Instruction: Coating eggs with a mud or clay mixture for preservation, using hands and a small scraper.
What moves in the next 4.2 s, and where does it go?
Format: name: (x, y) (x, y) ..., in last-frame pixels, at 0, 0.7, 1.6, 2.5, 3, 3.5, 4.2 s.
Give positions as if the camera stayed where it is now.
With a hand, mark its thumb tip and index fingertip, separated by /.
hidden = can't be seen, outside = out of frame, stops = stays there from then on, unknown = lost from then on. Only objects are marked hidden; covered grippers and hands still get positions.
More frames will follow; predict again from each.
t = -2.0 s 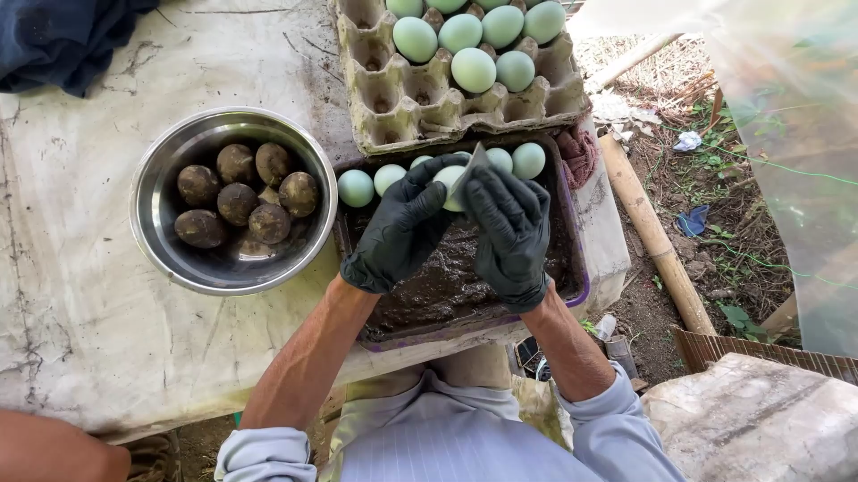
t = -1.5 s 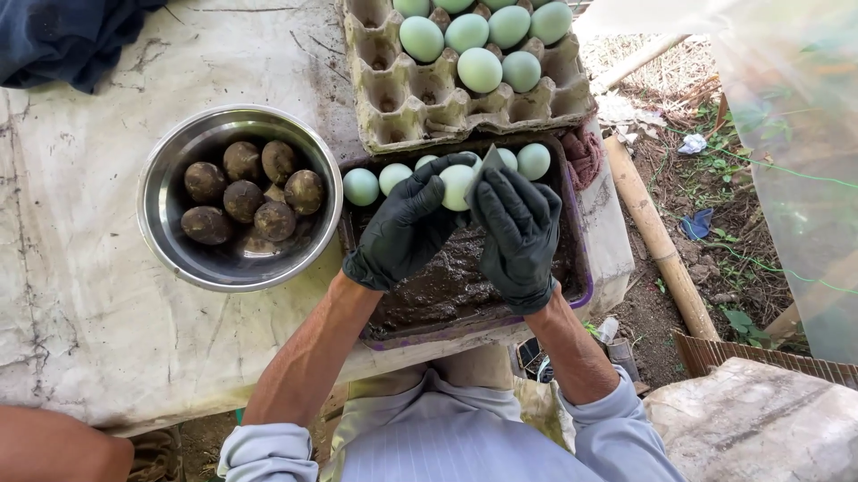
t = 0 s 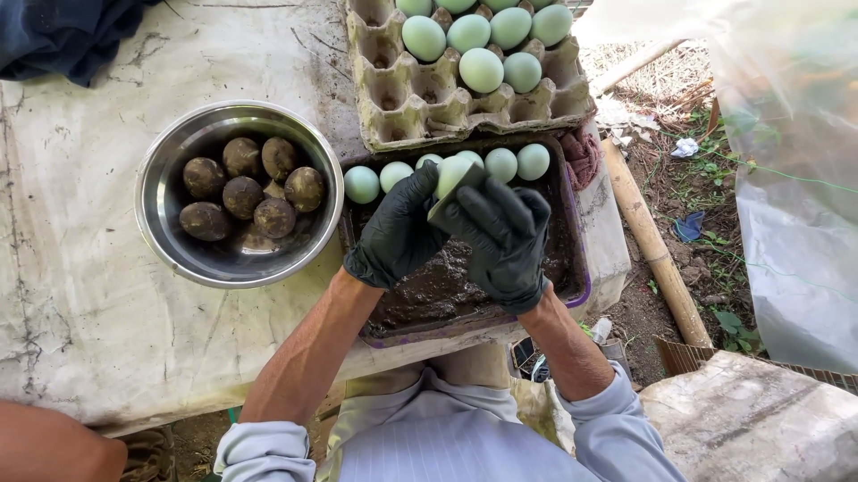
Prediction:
pale green duck egg: (454, 177) (463, 192) (453, 181) (456, 181) (465, 188) (455, 188) (488, 193)
small gray sandpaper-like scraper: (457, 195) (487, 167) (480, 169) (465, 179) (539, 155) (462, 192) (566, 252)
left hand: (438, 164)/(460, 161) (456, 176)/(465, 162) (440, 169)/(455, 149) (441, 173)/(447, 177) (449, 170)/(473, 149) (446, 173)/(466, 157) (489, 196)/(483, 160)
right hand: (467, 230)/(446, 211) (494, 211)/(474, 179) (494, 211)/(470, 180) (480, 221)/(455, 200) (544, 186)/(549, 158) (516, 218)/(500, 175) (590, 267)/(573, 249)

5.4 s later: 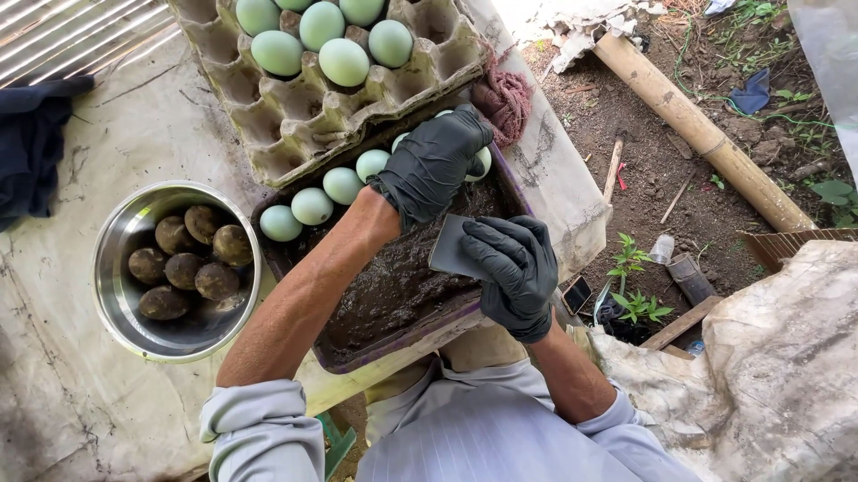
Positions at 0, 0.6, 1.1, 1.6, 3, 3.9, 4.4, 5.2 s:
pale green duck egg: outside outside outside outside outside (332, 183) (344, 213) (343, 219)
small gray sandpaper-like scraper: (457, 246) (455, 252) (445, 254) (441, 256) (445, 248) (500, 207) (342, 233) (355, 220)
left hand: (497, 168)/(494, 146) (473, 165)/(463, 148) (279, 66)/(272, 55) (285, 74)/(281, 69) outside (295, 173)/(339, 130) (328, 205)/(355, 179) (333, 204)/(360, 180)
right hand: (476, 261)/(461, 233) (479, 255)/(461, 242) (476, 265)/(462, 246) (473, 260)/(456, 247) (472, 263)/(461, 241) (511, 219)/(498, 183) (388, 234)/(350, 208) (372, 257)/(343, 231)

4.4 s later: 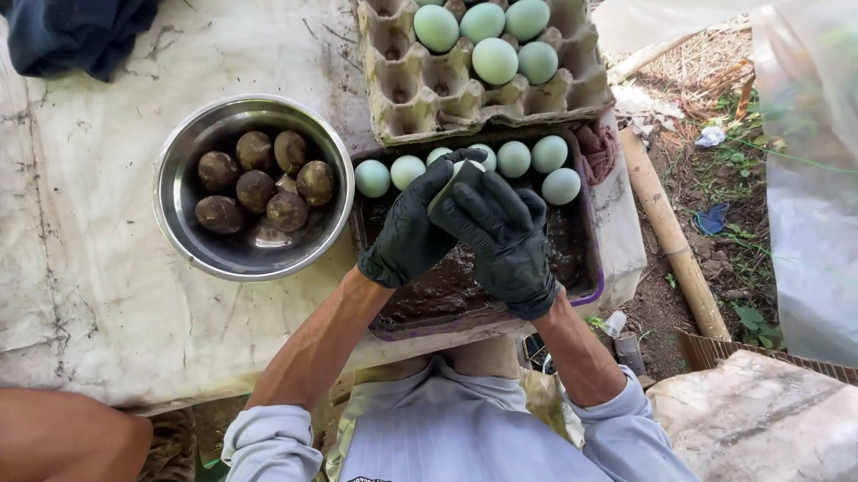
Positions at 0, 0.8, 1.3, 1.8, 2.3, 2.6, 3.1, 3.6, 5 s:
pale green duck egg: (465, 174) (457, 179) (455, 190) (458, 185) (458, 184) (458, 185) (463, 189) (458, 188) (471, 193)
small gray sandpaper-like scraper: (454, 191) (463, 185) (476, 170) (466, 199) (458, 204) (468, 194) (454, 215) (474, 182) (506, 162)
left hand: (454, 161)/(477, 147) (455, 162)/(477, 150) (454, 167)/(474, 159) (451, 162)/(474, 148) (446, 171)/(469, 156) (449, 168)/(472, 152) (452, 171)/(475, 156) (455, 163)/(480, 147) (463, 176)/(484, 148)
right hand: (498, 207)/(474, 171) (466, 224)/(447, 191) (483, 227)/(460, 193) (472, 231)/(455, 197) (465, 231)/(454, 208) (468, 221)/(459, 195) (481, 194)/(474, 169) (475, 227)/(463, 187) (483, 199)/(483, 176)

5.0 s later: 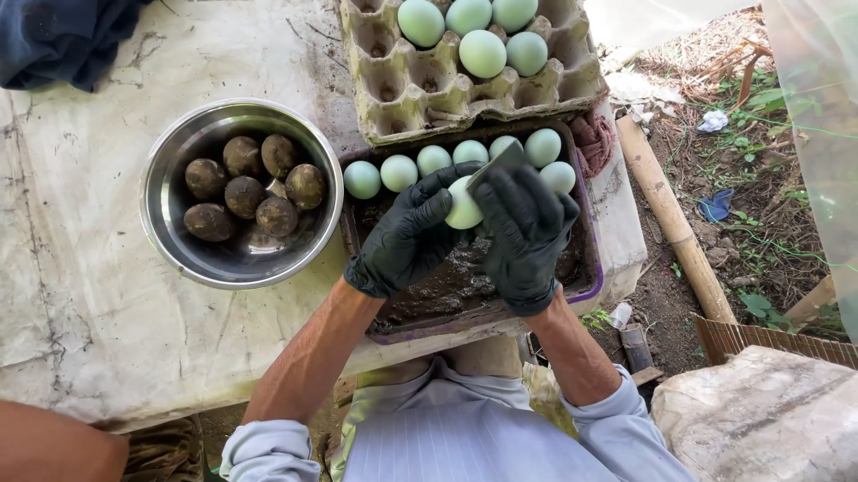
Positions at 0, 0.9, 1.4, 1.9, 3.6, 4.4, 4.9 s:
small gray sandpaper-like scraper: (497, 169) (499, 167) (458, 203) (464, 201) (505, 158) (439, 223) (496, 169)
right hand: (476, 207)/(474, 184) (477, 207)/(477, 186) (487, 228)/(488, 196) (489, 231)/(481, 197) (498, 214)/(470, 180) (504, 228)/(481, 193) (500, 217)/(479, 183)

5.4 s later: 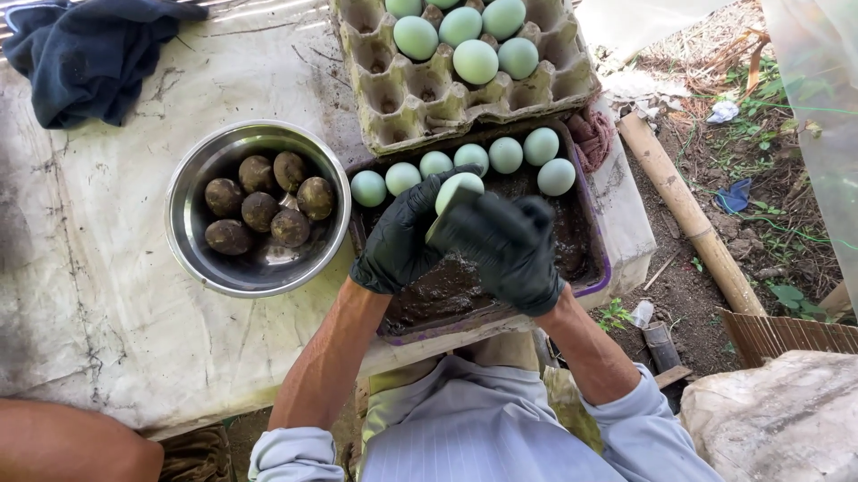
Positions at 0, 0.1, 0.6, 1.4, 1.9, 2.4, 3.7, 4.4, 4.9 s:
small gray sandpaper-like scraper: (453, 217) (493, 172) (441, 223) (479, 185) (462, 196) (444, 224) (436, 229) (476, 200) (448, 199)
right hand: (496, 224)/(474, 192) (491, 218)/(474, 183) (490, 263)/(469, 198) (488, 246)/(473, 190) (482, 247)/(472, 194) (482, 250)/(474, 200) (473, 248)/(469, 205) (482, 247)/(478, 205) (470, 244)/(465, 203)

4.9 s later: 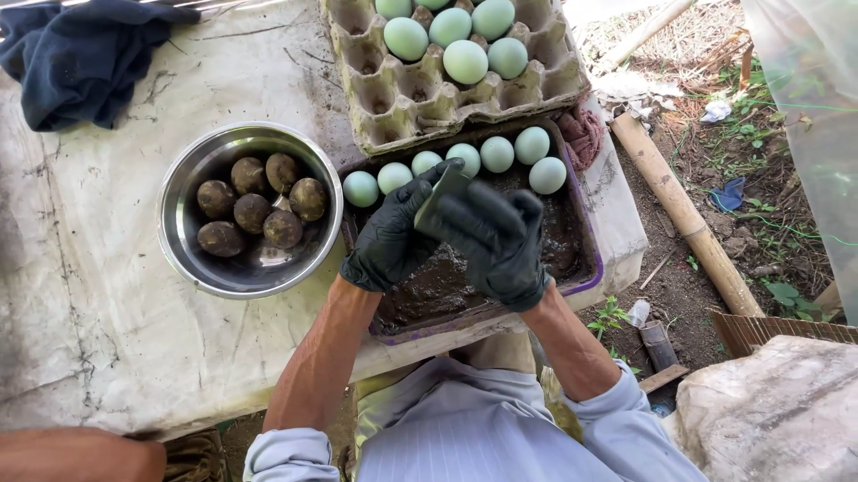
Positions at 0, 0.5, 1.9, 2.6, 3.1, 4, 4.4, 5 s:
small gray sandpaper-like scraper: (441, 198) (490, 180) (461, 193) (476, 180) (497, 164) (478, 188) (484, 166) (494, 168)
left hand: (431, 179)/(456, 158) (441, 181)/(462, 154) (446, 176)/(467, 159) (435, 176)/(453, 155) (444, 173)/(462, 153) (442, 164)/(462, 151) (455, 181)/(463, 153) (448, 173)/(461, 148)
right hand: (463, 243)/(458, 201) (481, 212)/(467, 200) (465, 217)/(444, 209) (480, 218)/(459, 204) (497, 205)/(478, 186) (472, 212)/(451, 201) (487, 201)/(469, 178) (489, 203)/(473, 181)

